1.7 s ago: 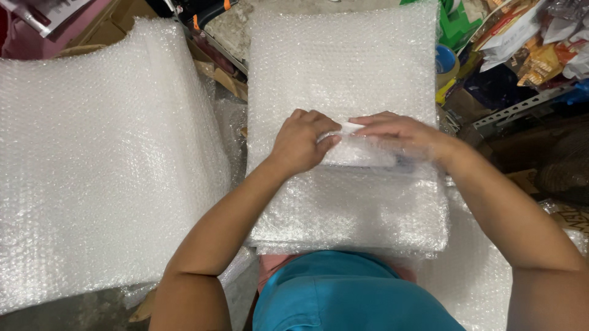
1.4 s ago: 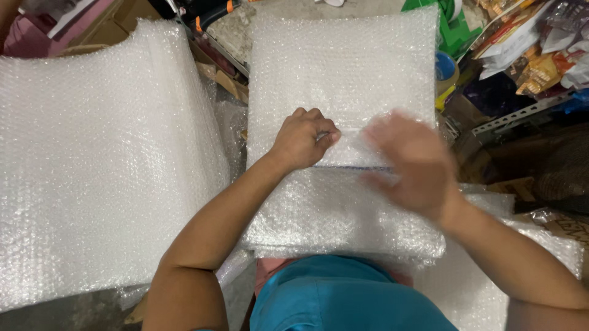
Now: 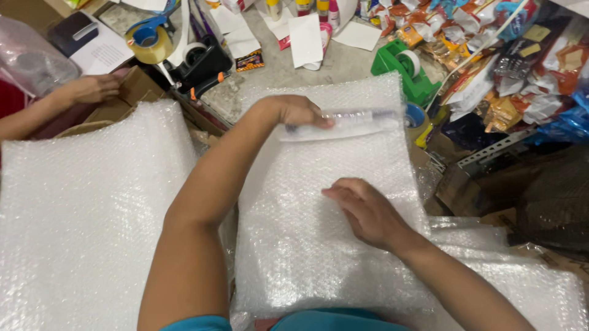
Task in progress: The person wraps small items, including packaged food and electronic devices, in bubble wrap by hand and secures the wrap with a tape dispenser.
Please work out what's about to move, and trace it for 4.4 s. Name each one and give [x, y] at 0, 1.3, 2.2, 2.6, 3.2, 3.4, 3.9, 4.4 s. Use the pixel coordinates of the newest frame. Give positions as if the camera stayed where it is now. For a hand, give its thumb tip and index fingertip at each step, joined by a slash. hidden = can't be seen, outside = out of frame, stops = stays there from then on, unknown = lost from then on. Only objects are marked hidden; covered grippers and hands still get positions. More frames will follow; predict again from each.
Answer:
purple snack pouch with white slip: [348, 122] [361, 190] [363, 176] [358, 181] [367, 183] [366, 188] [391, 151] [366, 178]
bubble wrap sheet: [336, 112] [361, 190] [361, 174] [356, 179] [367, 181] [366, 186] [391, 151] [366, 178]
left hand: [330, 126]/[319, 127] [342, 194]/[339, 168] [339, 211]/[334, 179] [336, 211]/[332, 180] [348, 215]/[345, 194] [348, 218]/[344, 193] [369, 193]/[353, 159] [327, 197]/[315, 168]
right hand: [340, 204]/[330, 190] [370, 172]/[364, 152] [439, 101]/[446, 100] [441, 98]/[445, 99] [354, 183]/[373, 196] [363, 197]/[389, 209] [409, 177]/[425, 159] [387, 185]/[421, 144]

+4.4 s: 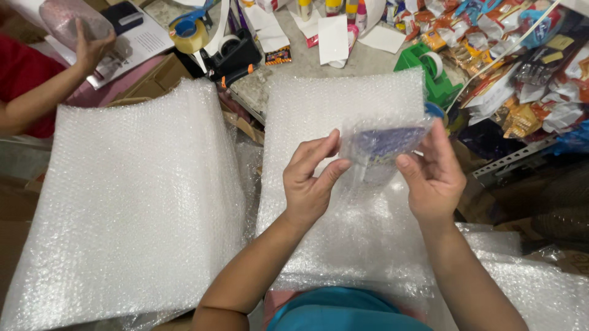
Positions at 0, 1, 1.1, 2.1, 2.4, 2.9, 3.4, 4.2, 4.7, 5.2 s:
purple snack pouch with white slip: [383, 150] [358, 161] [350, 152] [358, 145] [371, 168] [342, 149] [348, 145] [351, 153] [350, 161] [356, 179]
bubble wrap sheet: [383, 150] [358, 161] [350, 152] [358, 145] [371, 168] [342, 149] [348, 145] [351, 153] [350, 161] [356, 179]
blue handheld tape dispenser: [434, 114] [434, 114] [434, 114] [499, 55] [470, 103] [454, 174] [421, 182] [400, 189] [490, 200] [479, 182]
left hand: [346, 165]/[338, 137] [366, 167]/[367, 148] [358, 158]/[360, 139] [365, 152]/[344, 86] [382, 168]/[319, 99] [344, 141]/[348, 121] [359, 130]/[353, 118] [361, 143]/[357, 132] [344, 170]/[346, 142] [375, 181]/[364, 150]
right hand: [402, 160]/[436, 123] [448, 111]/[446, 100] [476, 67]/[476, 65] [495, 45]/[507, 21] [446, 62]/[443, 51] [474, 199]/[470, 137] [434, 220]/[446, 164] [432, 227]/[397, 185] [492, 218]/[443, 155] [475, 178]/[454, 123]

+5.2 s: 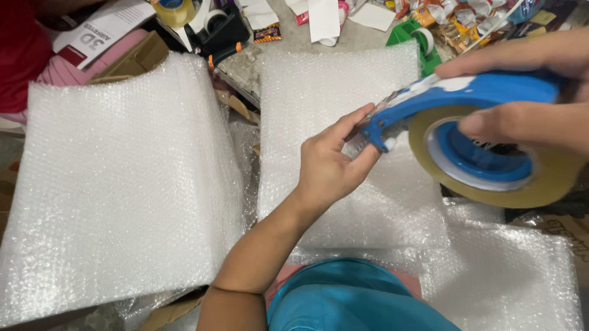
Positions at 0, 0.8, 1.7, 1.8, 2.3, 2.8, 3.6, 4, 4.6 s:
purple snack pouch with white slip: [359, 138] [346, 106] [341, 124] [373, 107] [318, 124] [350, 143] [358, 122] [358, 133] [351, 103]
bubble wrap sheet: [359, 138] [346, 106] [341, 124] [373, 107] [322, 124] [350, 143] [358, 122] [358, 133] [351, 103]
blue handheld tape dispenser: [479, 133] [422, 141] [368, 96] [368, 96] [368, 96] [368, 96] [423, 63] [440, 105] [418, 130]
left hand: [378, 140]/[368, 109] [326, 101]/[304, 59] [360, 155]/[333, 117] [354, 154]/[323, 105] [330, 147]/[311, 91] [363, 172]/[355, 113] [371, 127]/[353, 96] [379, 134]/[324, 76] [348, 113]/[366, 79]
right hand: [474, 129]/[456, 78] [431, 158]/[416, 136] [323, 123]/[341, 91] [381, 82]/[406, 62] [396, 105]/[400, 87] [370, 139]/[371, 118] [420, 88]/[434, 38] [433, 96]/[438, 54] [415, 159]/[422, 103]

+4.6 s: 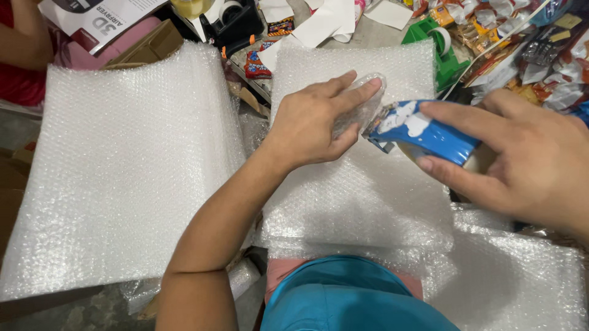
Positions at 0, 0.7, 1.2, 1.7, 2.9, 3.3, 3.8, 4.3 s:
purple snack pouch with white slip: [361, 106] [377, 128] [386, 114] [351, 107] [378, 183] stops
bubble wrap sheet: [361, 106] [377, 128] [386, 114] [351, 107] [378, 183] stops
blue handheld tape dispenser: [431, 136] [510, 148] [516, 148] [461, 171] [375, 109] stops
white paper label: hidden hidden hidden hidden hidden hidden [428, 148] [463, 194]
left hand: [358, 117]/[379, 82] [358, 153]/[351, 80] [358, 133]/[362, 111] [335, 109]/[330, 82] [399, 209]/[405, 174] [392, 209]/[400, 169] [389, 203]/[393, 163] [416, 167]/[403, 141]
right hand: [426, 167]/[436, 109] [487, 158]/[462, 87] [475, 148]/[473, 107] [410, 218]/[396, 193] [431, 173]/[438, 152] [433, 134]/[435, 126] [424, 133]/[429, 133] [474, 177]/[497, 124]

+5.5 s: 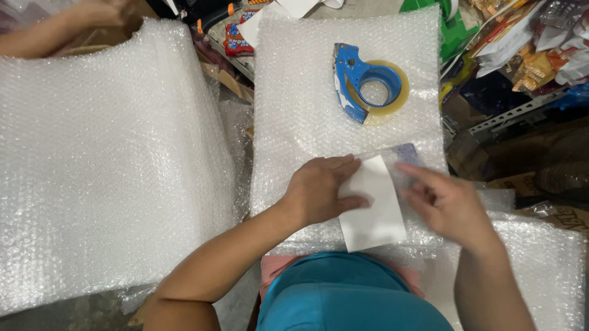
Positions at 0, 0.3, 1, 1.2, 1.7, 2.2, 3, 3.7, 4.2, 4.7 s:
purple snack pouch with white slip: [373, 171] [391, 175] [390, 152] [376, 129] [365, 127] [363, 126] [364, 129] [366, 126] [368, 126] [343, 82]
bubble wrap sheet: [373, 171] [391, 175] [390, 152] [376, 129] [365, 127] [363, 126] [364, 129] [366, 126] [368, 126] [343, 82]
white paper label: [371, 204] [379, 194] [379, 157] [366, 132] [355, 131] [351, 129] [351, 132] [354, 128] [355, 128] [339, 84]
left hand: [366, 198]/[358, 162] [364, 216]/[359, 154] [361, 188]/[359, 140] [352, 148]/[341, 107] [343, 150]/[332, 119] [341, 148]/[328, 117] [342, 152]/[329, 122] [343, 148]/[334, 124] [341, 148]/[331, 121] [297, 142]/[285, 115]
right hand: [400, 196]/[399, 163] [423, 198]/[400, 144] [419, 163]/[393, 119] [413, 118]/[402, 92] [450, 78]/[452, 64] [466, 35]/[473, 35] [469, 54]/[476, 56] [370, 150]/[370, 149] [371, 157]/[393, 165] [374, 157]/[393, 165]

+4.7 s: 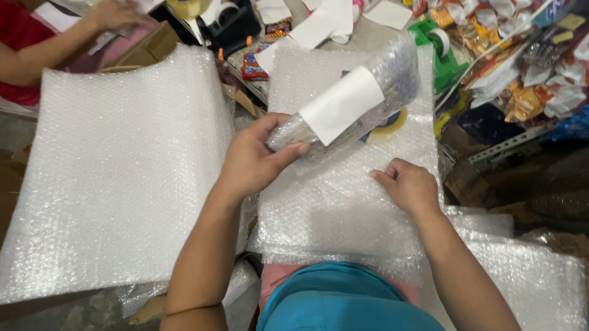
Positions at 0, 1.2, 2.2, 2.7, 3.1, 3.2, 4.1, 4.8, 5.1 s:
purple snack pouch with white slip: [345, 104] outside hidden hidden hidden hidden hidden hidden hidden
bubble wrap sheet: [345, 104] outside hidden hidden hidden hidden hidden hidden hidden
blue handheld tape dispenser: [385, 123] hidden [429, 2] [367, 41] [376, 43] stops
white paper label: [341, 105] outside hidden hidden hidden hidden hidden hidden hidden
bubble wrap sheet: [348, 156] [348, 156] [348, 156] [348, 156] [348, 156] [348, 156] [353, 141] [322, 148] [302, 145]
left hand: [302, 153]/[293, 130] outside [349, 182]/[335, 139] [347, 174]/[335, 132] [306, 263]/[321, 230] [306, 269]/[321, 238] [335, 208]/[326, 198] [257, 213]/[271, 206] [254, 218]/[263, 213]
right hand: [373, 174]/[391, 182] outside [400, 49]/[425, 28] [371, 56]/[374, 39] [344, 163]/[351, 123] [347, 174]/[356, 136] [431, 218]/[416, 200] [414, 231]/[408, 227] [407, 213]/[408, 206]

